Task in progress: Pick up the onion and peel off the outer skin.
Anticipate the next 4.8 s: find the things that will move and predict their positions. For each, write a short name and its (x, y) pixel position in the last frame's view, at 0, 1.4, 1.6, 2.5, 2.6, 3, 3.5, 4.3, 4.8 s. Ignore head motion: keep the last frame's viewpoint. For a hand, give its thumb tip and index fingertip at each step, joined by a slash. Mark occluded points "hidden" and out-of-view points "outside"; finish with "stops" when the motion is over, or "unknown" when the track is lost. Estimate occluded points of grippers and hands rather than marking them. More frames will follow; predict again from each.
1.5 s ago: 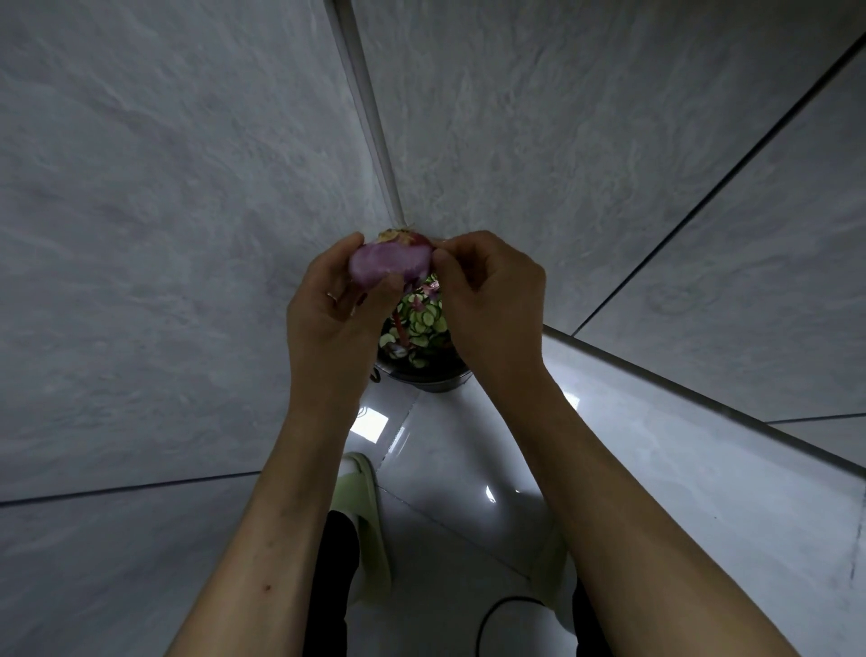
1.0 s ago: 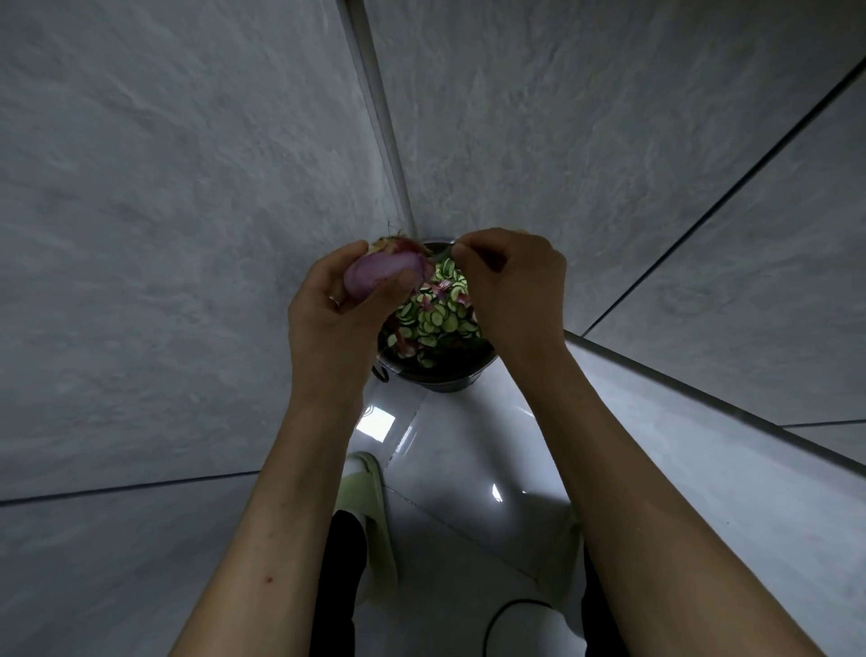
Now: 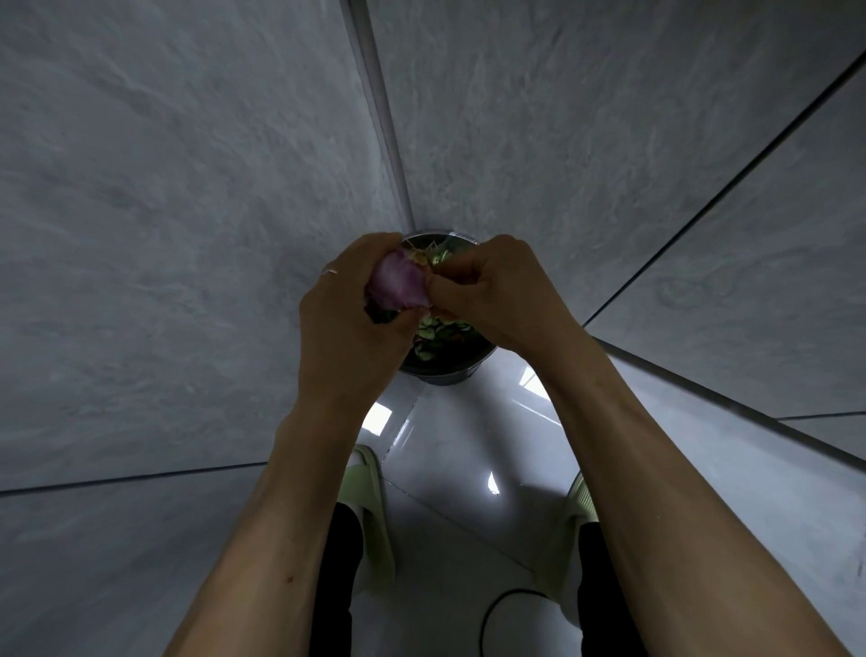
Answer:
red onion: (399, 282) (394, 275) (397, 273) (394, 250) (389, 249) (392, 257) (394, 264) (398, 269) (384, 248)
left hand: (424, 307)/(398, 240) (418, 296)/(381, 248) (399, 269)/(389, 264) (383, 262)/(396, 241) (382, 263)/(385, 238) (386, 267)/(387, 236) (381, 269)/(388, 255) (384, 272)/(391, 265) (378, 262)/(376, 246)
right hand: (427, 276)/(442, 297) (447, 261)/(436, 276) (438, 256)/(420, 254) (421, 252)/(414, 231) (411, 252)/(409, 230) (415, 258)/(423, 259) (430, 257)/(419, 257) (431, 269)/(418, 254) (419, 255)/(420, 250)

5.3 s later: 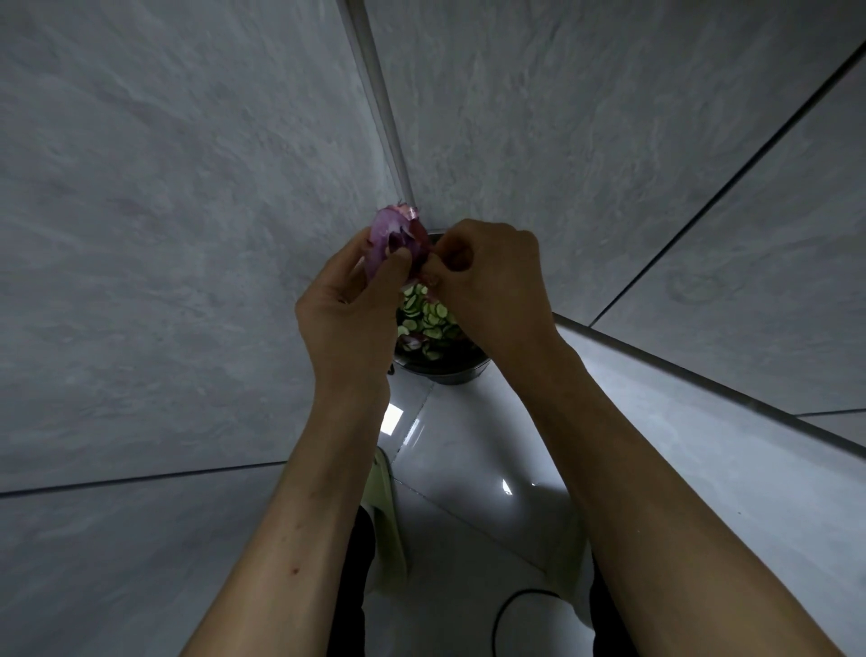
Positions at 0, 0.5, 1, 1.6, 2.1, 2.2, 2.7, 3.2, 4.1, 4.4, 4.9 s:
red onion: (396, 245) (391, 252) (398, 258) (392, 262) (393, 264) (394, 263) (392, 260) (386, 254) (386, 264) (379, 269) (351, 296)
left hand: (402, 259)/(389, 232) (375, 256)/(395, 254) (383, 259)/(395, 261) (377, 261)/(387, 262) (377, 263)/(385, 259) (378, 262)/(387, 260) (376, 258)/(388, 261) (361, 244)/(378, 249) (385, 259)/(390, 253) (388, 250)/(393, 246) (375, 280)/(369, 275)
right hand: (419, 252)/(434, 264) (406, 264)/(418, 223) (409, 272)/(424, 241) (402, 273)/(421, 255) (417, 266)/(423, 261) (418, 262)/(424, 261) (428, 256)/(437, 267) (425, 243)/(421, 246) (410, 244)/(407, 247) (436, 247)/(423, 253) (497, 269)/(484, 284)

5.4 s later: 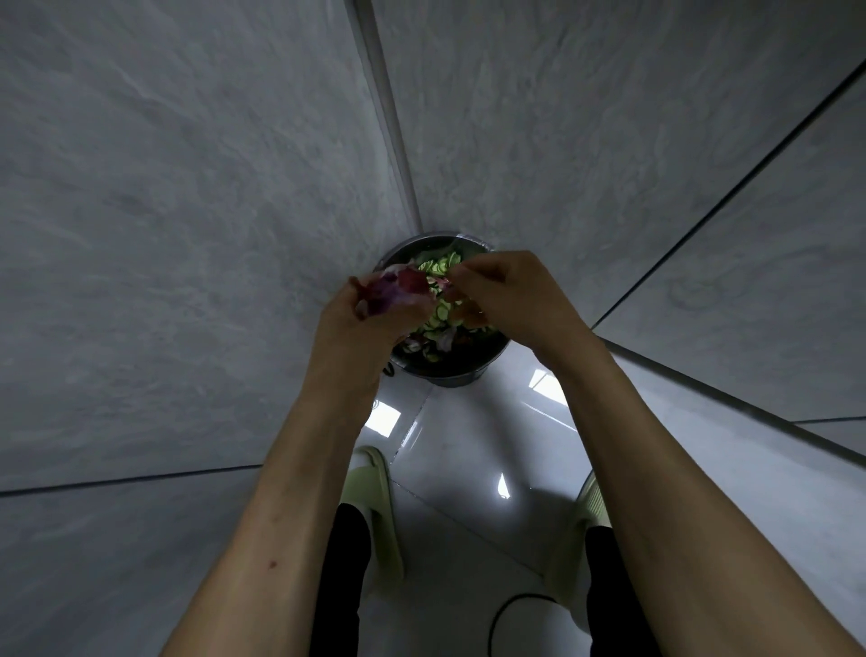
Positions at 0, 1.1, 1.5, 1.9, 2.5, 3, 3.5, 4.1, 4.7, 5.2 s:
red onion: (395, 291) (415, 278) (414, 269) (403, 270) (406, 275) (407, 272) (406, 268) (408, 267) (401, 280) (396, 284)
left hand: (443, 317)/(408, 281) (418, 314)/(407, 244) (437, 307)/(407, 246) (438, 300)/(403, 244) (431, 306)/(392, 245) (437, 310)/(403, 247) (438, 314)/(404, 254) (425, 306)/(417, 258) (430, 284)/(410, 263) (403, 288)/(413, 276)
right hand: (454, 270)/(444, 284) (443, 274)/(460, 304) (462, 261)/(458, 276) (426, 267)/(430, 265) (444, 276)/(439, 283) (448, 268)/(445, 282) (471, 247)/(449, 259) (461, 251)/(448, 256) (449, 254)/(438, 278) (453, 264)/(443, 279)

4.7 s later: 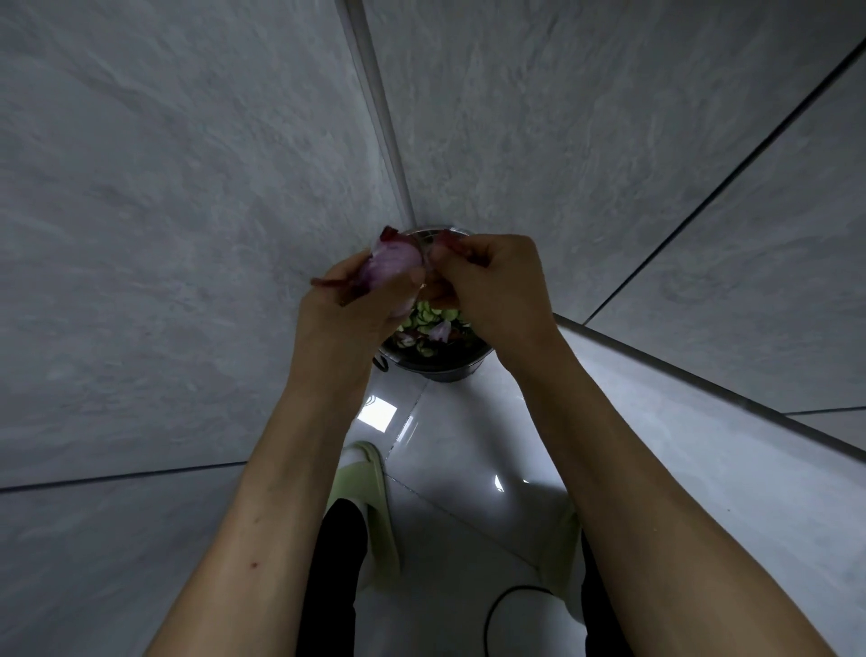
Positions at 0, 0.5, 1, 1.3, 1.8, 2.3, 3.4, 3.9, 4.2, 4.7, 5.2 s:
red onion: (391, 274) (386, 278) (371, 291) (373, 284) (389, 278) (393, 278) (373, 256) (362, 265) (371, 270) (387, 272) (387, 299)
left hand: (420, 277)/(401, 256) (393, 281)/(404, 270) (387, 292)/(382, 276) (393, 287)/(384, 266) (389, 272)/(399, 262) (397, 276)/(403, 272) (401, 287)/(352, 236) (366, 267)/(381, 255) (372, 267)/(388, 256) (401, 275)/(388, 258) (380, 253)/(399, 284)
right hand: (439, 247)/(428, 271) (444, 257)/(434, 273) (453, 257)/(449, 278) (438, 246)/(423, 262) (425, 259)/(415, 251) (428, 270)/(424, 264) (444, 233)/(427, 244) (461, 246)/(447, 256) (450, 238)/(447, 257) (415, 227)/(409, 290) (409, 260)/(408, 304)

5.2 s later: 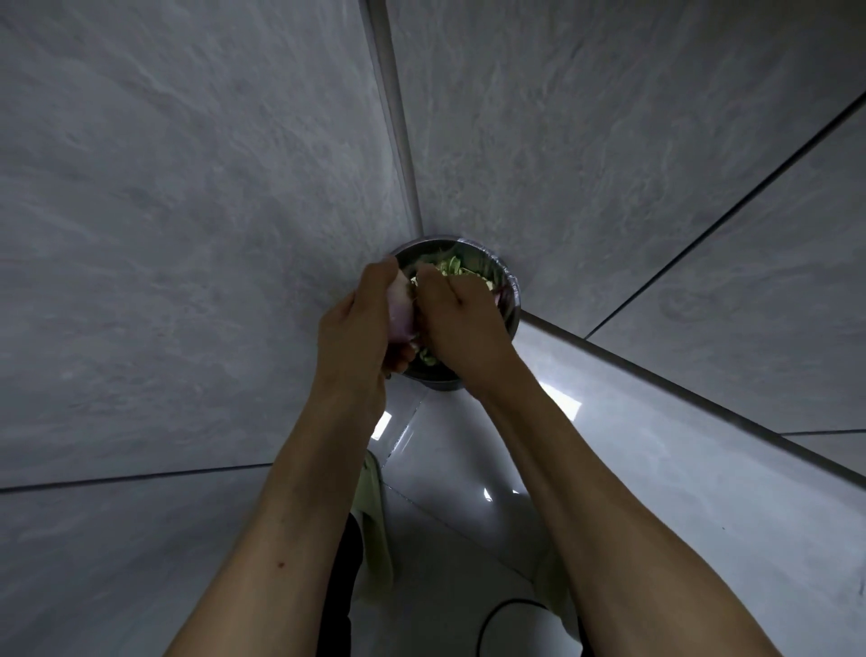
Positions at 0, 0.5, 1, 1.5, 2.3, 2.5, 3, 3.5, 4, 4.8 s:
red onion: (401, 307) (382, 314) (383, 311) (380, 311) (419, 275) (415, 277) (417, 277) (415, 270) (415, 273) (415, 266)
left hand: (395, 262)/(413, 293) (374, 269)/(392, 303) (380, 266)/(394, 299) (380, 269)/(393, 293) (460, 306)/(410, 237) (446, 313)/(402, 239) (440, 322)/(403, 237) (438, 320)/(400, 236) (436, 317)/(402, 236) (435, 314)/(395, 231)
right hand: (424, 271)/(422, 314) (451, 255)/(442, 299) (451, 282)/(459, 288) (448, 272)/(454, 272) (450, 288)/(446, 262) (443, 284)/(437, 266) (442, 293)/(438, 277) (465, 290)/(448, 278) (449, 290)/(447, 288) (463, 282)/(456, 296)

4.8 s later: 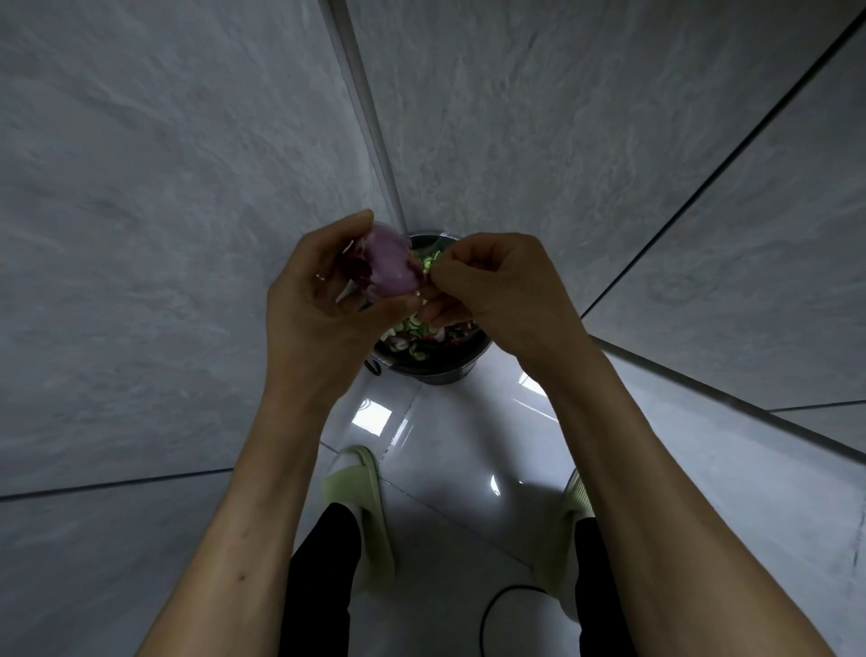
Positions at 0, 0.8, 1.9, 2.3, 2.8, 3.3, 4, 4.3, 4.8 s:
red onion: (387, 263) (397, 267) (372, 232) (355, 197) (362, 184) (356, 181) (364, 198) (370, 211) (383, 190)
left hand: (410, 309)/(366, 229) (423, 315)/(381, 227) (407, 287)/(350, 198) (402, 262)/(328, 166) (413, 251)/(332, 146) (384, 215)/(330, 140) (415, 231)/(353, 148) (405, 247)/(353, 154) (403, 210)/(370, 167)
right hand: (434, 276)/(427, 290) (431, 286)/(428, 282) (414, 236)/(417, 253) (412, 221)/(410, 228) (431, 214)/(421, 220) (397, 188)/(396, 162) (409, 189)/(405, 205) (417, 202)/(423, 236) (431, 182)/(433, 194)

